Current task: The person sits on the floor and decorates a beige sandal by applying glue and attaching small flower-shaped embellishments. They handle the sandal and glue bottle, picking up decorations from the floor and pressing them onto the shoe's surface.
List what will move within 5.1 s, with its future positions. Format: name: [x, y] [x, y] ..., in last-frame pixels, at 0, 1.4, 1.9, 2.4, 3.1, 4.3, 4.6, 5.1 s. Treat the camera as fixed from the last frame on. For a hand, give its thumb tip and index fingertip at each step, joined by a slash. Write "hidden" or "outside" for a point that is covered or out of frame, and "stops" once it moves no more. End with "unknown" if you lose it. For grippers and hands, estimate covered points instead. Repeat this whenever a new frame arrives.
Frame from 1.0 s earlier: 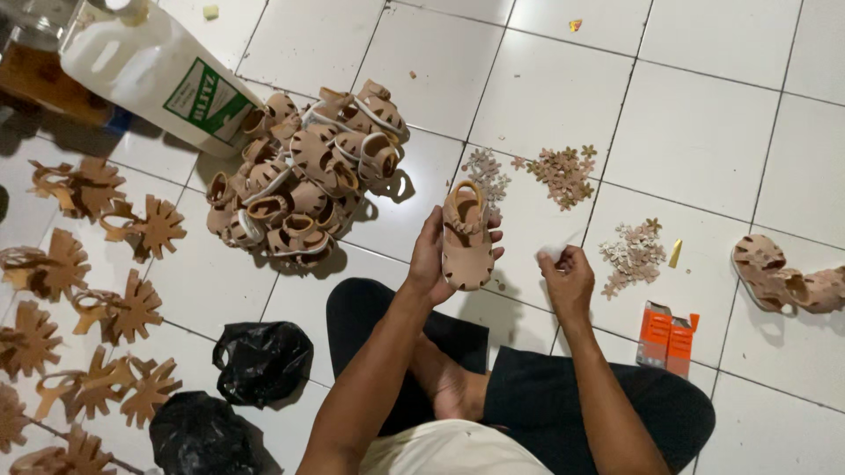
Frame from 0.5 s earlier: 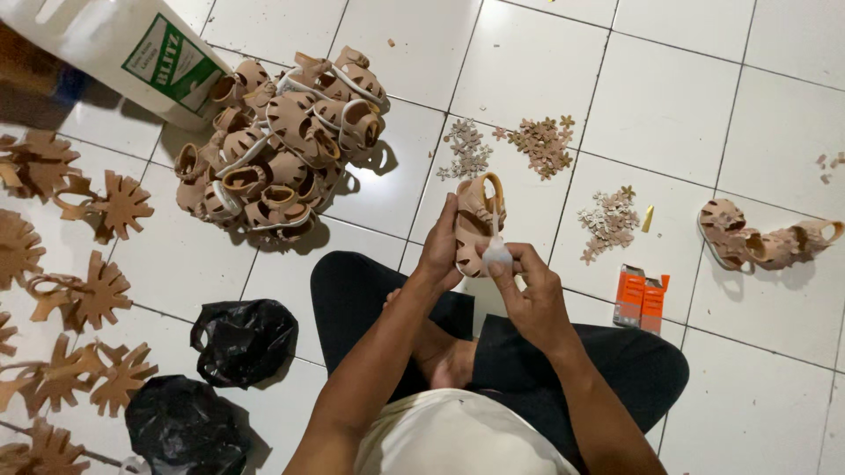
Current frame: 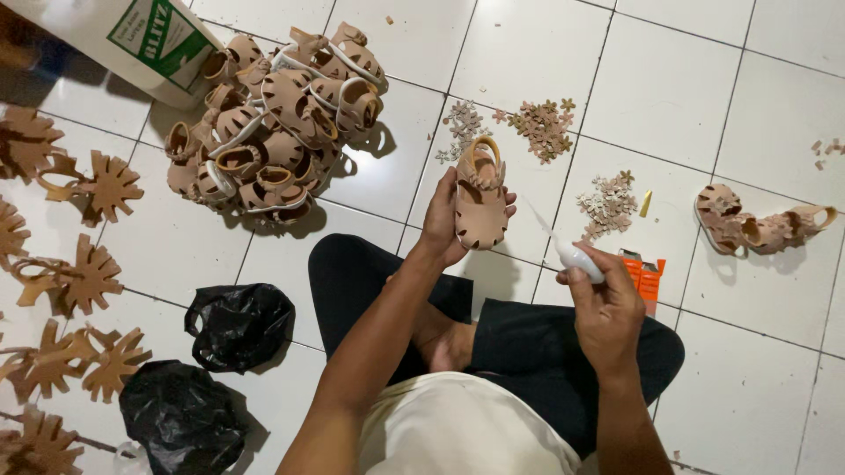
beige child's sandal: [481, 195] [505, 192] [504, 195] [505, 196] [506, 199] [502, 201] stops
small white glue bottle: [576, 259] [571, 270] [571, 272] [572, 274] [572, 276] [567, 279] [565, 279] [560, 277]
left hand: [451, 169]/[499, 175] [476, 170]/[519, 175] [476, 172]/[510, 173] [477, 174]/[513, 175] [478, 177]/[514, 178] [476, 180]/[516, 185] stops
right hand: [573, 270]/[579, 251] [570, 278]/[585, 262] [568, 278]/[583, 264] [570, 280]/[584, 265] [570, 281]/[585, 268] [566, 282]/[581, 269] stops

